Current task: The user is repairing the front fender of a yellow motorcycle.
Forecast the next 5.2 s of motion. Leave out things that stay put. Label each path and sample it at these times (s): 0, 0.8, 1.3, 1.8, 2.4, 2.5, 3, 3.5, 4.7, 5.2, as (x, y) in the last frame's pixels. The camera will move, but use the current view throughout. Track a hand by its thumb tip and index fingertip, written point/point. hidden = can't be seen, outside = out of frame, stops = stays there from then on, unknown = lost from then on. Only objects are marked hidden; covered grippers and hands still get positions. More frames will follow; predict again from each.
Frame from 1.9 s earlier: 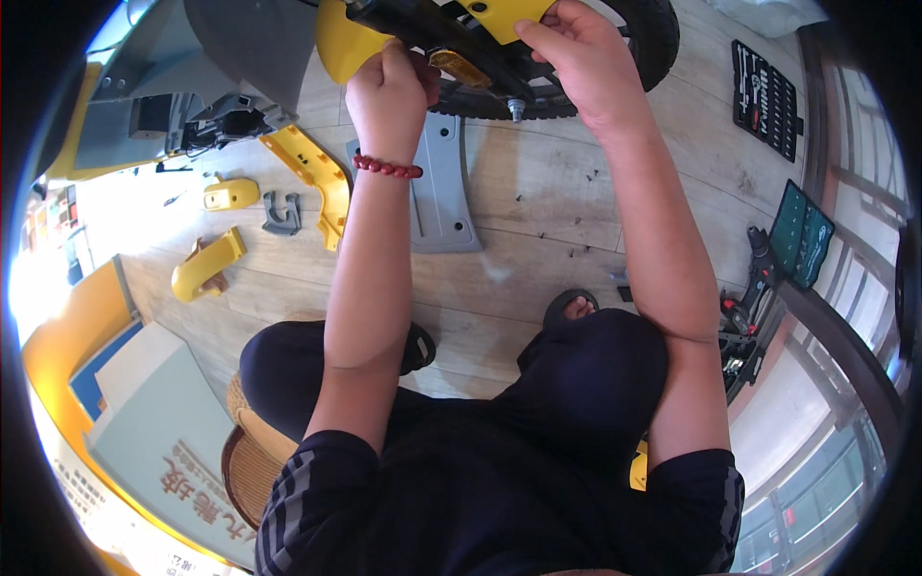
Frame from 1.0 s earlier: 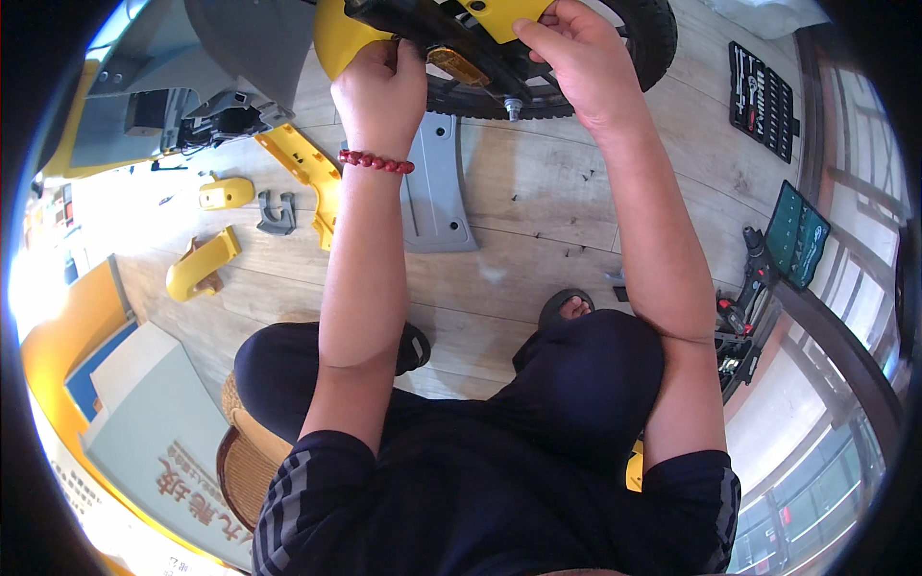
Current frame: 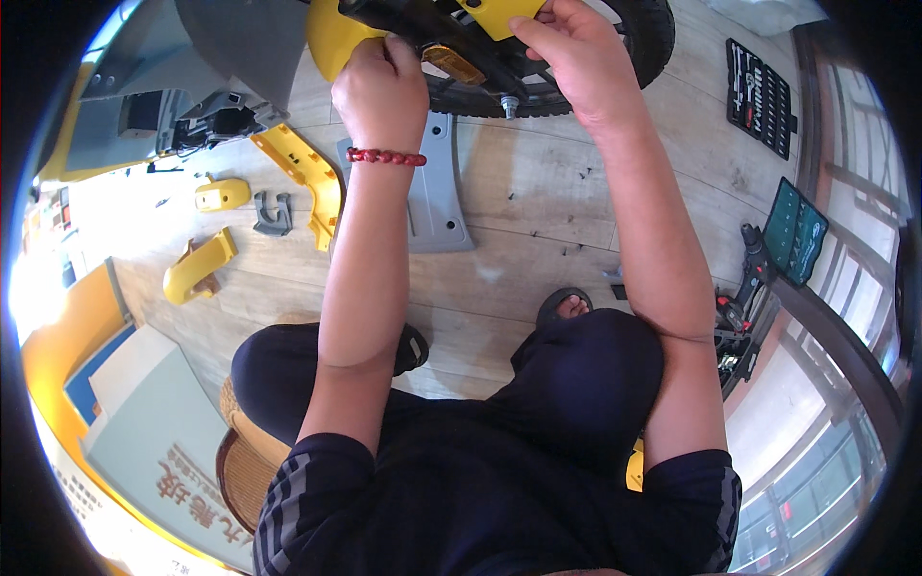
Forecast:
small dark screw: hidden (398, 37) (413, 34) (414, 32) hidden hidden hidden hidden hidden (401, 105)
left hand: (398, 37)/(392, 57) (390, 41)/(416, 47) (419, 35)/(427, 58) (419, 32)/(428, 56) (408, 49)/(411, 70) (406, 54)/(408, 70) (403, 71)/(411, 86) (420, 120)/(413, 119) (409, 64)/(423, 72) (396, 103)/(399, 114)
right hand: (513, 18)/(499, 8) (520, 21)/(515, 8) (537, 19)/(528, 9) (538, 19)/(531, 10) (515, 32)/(510, 22) (514, 40)/(510, 26) (578, 282)/(582, 236) (574, 497)/(579, 484) (567, 517)/(566, 513) (579, 506)/(580, 502)

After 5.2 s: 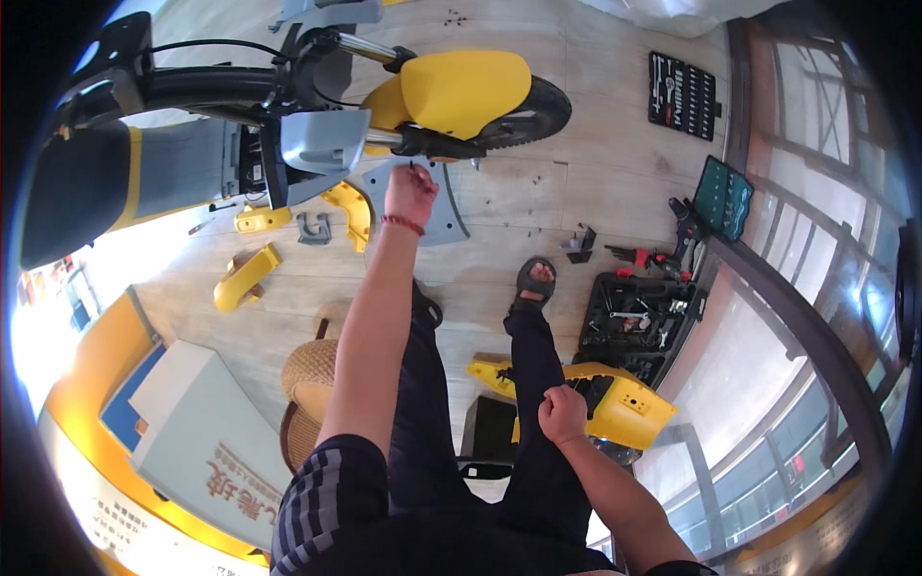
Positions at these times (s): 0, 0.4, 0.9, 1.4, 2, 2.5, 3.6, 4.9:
left hand: (408, 164)/(412, 172) (424, 281)/(426, 296) (407, 370)/(413, 369) (331, 431)/(337, 425) (360, 471)/(364, 465) (284, 446)/(287, 441) (204, 392)/(204, 383) (262, 418)/(283, 421)
right hand: (550, 400)/(549, 397) (551, 389)/(552, 387) (545, 386)/(549, 386) (514, 398)/(520, 370) (491, 413)/(503, 370) (348, 374)/(370, 357) (412, 411)/(420, 414) (583, 448)/(580, 447)

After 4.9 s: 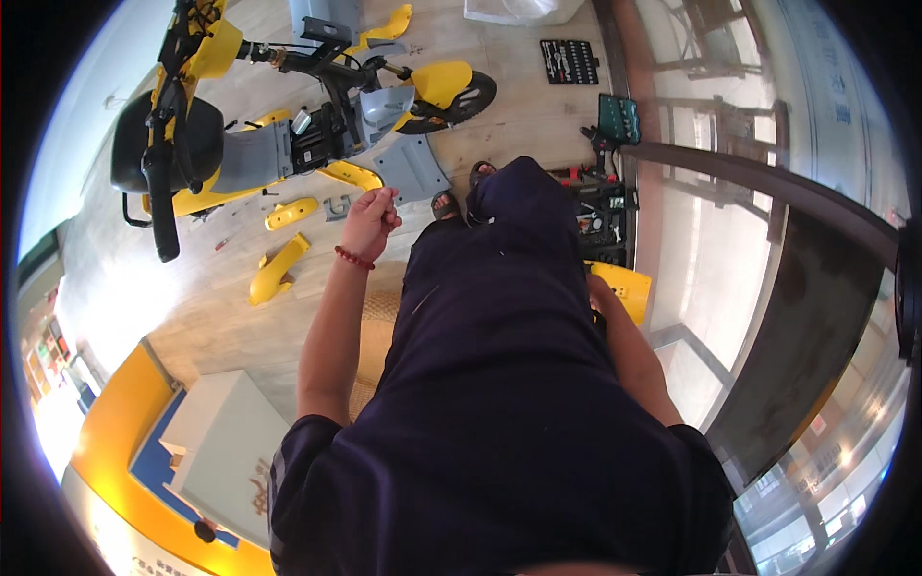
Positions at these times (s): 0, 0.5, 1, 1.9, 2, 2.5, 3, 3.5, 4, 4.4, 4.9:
black L-shaped socket wrench with screwdriver bit: hidden hidden hidden hidden hidden hidden (317, 73) (317, 73) (317, 73) (317, 73) (335, 54)
left hand: (385, 190)/(394, 194) (423, 157)/(428, 149) (490, 120)/(492, 112) (501, 102)/(505, 95) (495, 92)/(498, 85) (527, 69)/(525, 64) outside (395, 0)/(378, 5) (333, 108)/(332, 113) (325, 110)/(316, 114) (339, 103)/(334, 109)
right hand: (573, 280)/(571, 284) (609, 187)/(608, 192) (630, 58)/(633, 64) (569, 13)/(572, 20) (563, 9)/(564, 16) outside outside (399, 7)/(404, 10) (436, 42)/(436, 45) (432, 29)/(429, 30) (427, 19)/(423, 18)

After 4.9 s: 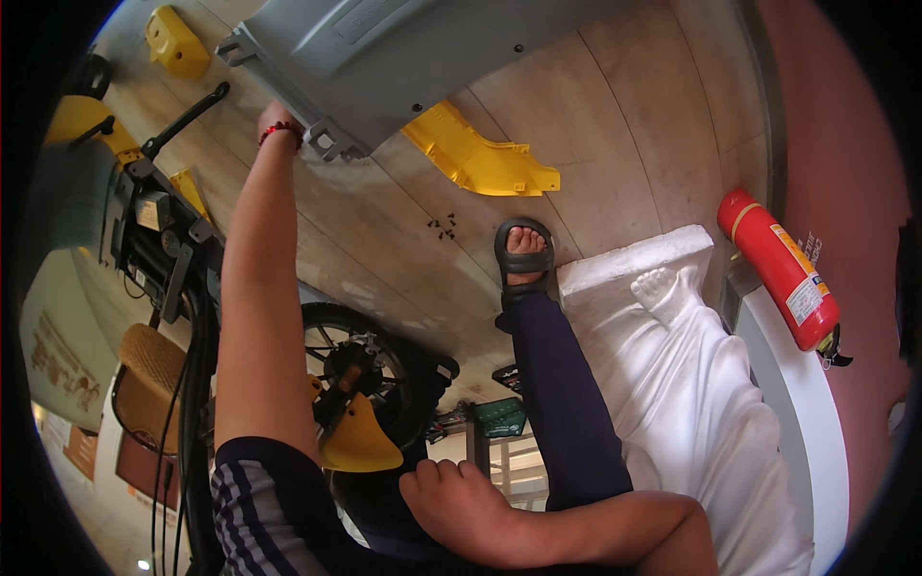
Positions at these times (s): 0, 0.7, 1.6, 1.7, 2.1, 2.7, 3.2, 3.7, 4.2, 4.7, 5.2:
black L-shaped socket wrench with screwdriver bit: (284, 168) (370, 360) outside outside outside outside outside (157, 561) outside outside (294, 570)
left hand: (296, 110)/(285, 106) (391, 298)/(401, 308) outside outside outside outside (250, 573)/(250, 572) (170, 536)/(169, 533) (170, 541)/(173, 541) (229, 547)/(232, 547) (179, 483)/(179, 476)
right hand: (431, 496)/(430, 491) (463, 392)/(463, 384) outside outside outside outside (245, 571)/(246, 564) (174, 550)/(175, 542) (201, 568)/(198, 562) (232, 560)/(237, 556) (291, 522)/(298, 518)

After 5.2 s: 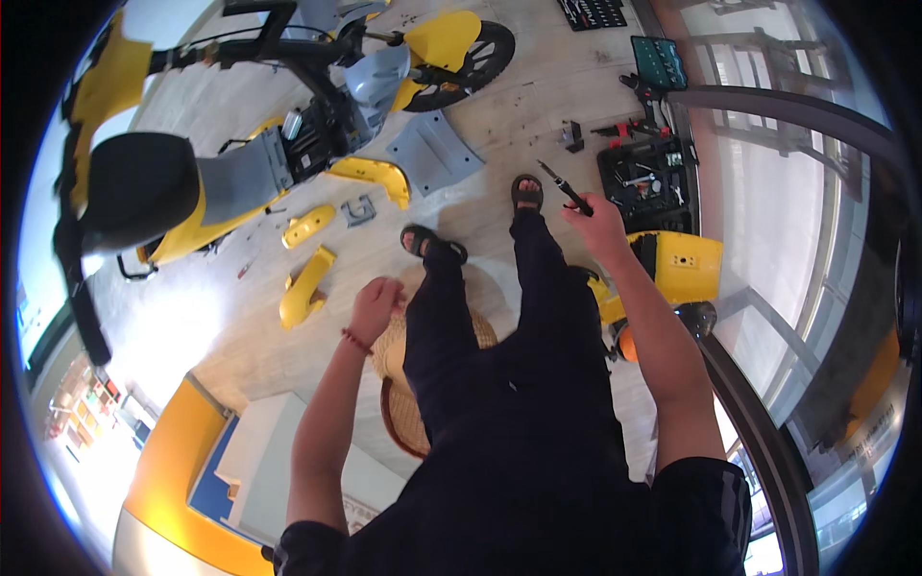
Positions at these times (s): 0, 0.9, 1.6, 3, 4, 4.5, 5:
black L-shaped socket wrench with screwdriver bit: (569, 192) (520, 116) (501, 110) (471, 83) stops
left hand: (393, 277)/(402, 287) (415, 177)/(417, 182) (420, 148)/(420, 152) (460, 80)/(472, 75) (460, 79)/(470, 76) (465, 78)/(474, 80) (460, 78)/(466, 70)
right hand: (563, 213)/(571, 207) (523, 125)/(527, 123) (505, 114)/(507, 107) (480, 96)/(475, 93) (476, 93)/(467, 93) (476, 104)/(481, 86) (479, 103)/(479, 85)

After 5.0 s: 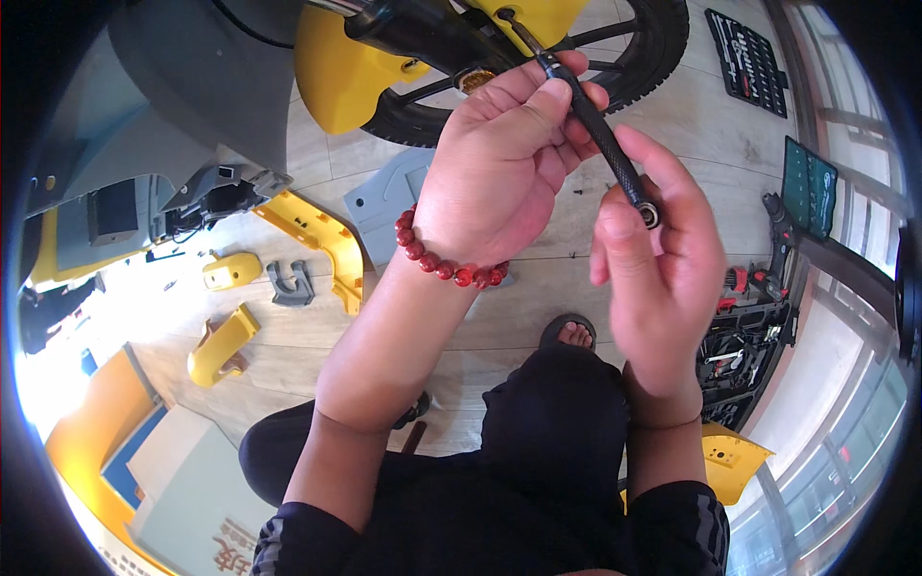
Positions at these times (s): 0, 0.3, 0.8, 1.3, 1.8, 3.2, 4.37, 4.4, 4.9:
black L-shaped socket wrench with screwdriver bit: (592, 121) (589, 126) (582, 139) (575, 142) (589, 140) (585, 137) (575, 143) stops
left hand: (551, 76)/(579, 60) (564, 80)/(587, 69) (570, 97)/(578, 67) (560, 86)/(580, 67) (564, 88)/(585, 73) (544, 85)/(585, 80) (555, 96)/(579, 78) (556, 96)/(580, 77) (553, 106)/(576, 71)
right hand: (595, 202)/(615, 130) (573, 226)/(612, 123) (584, 205)/(629, 133) (557, 232)/(606, 153) (574, 224)/(589, 147) (578, 224)/(606, 184) (569, 238)/(565, 206) (567, 236)/(573, 199) (619, 225)/(605, 162)

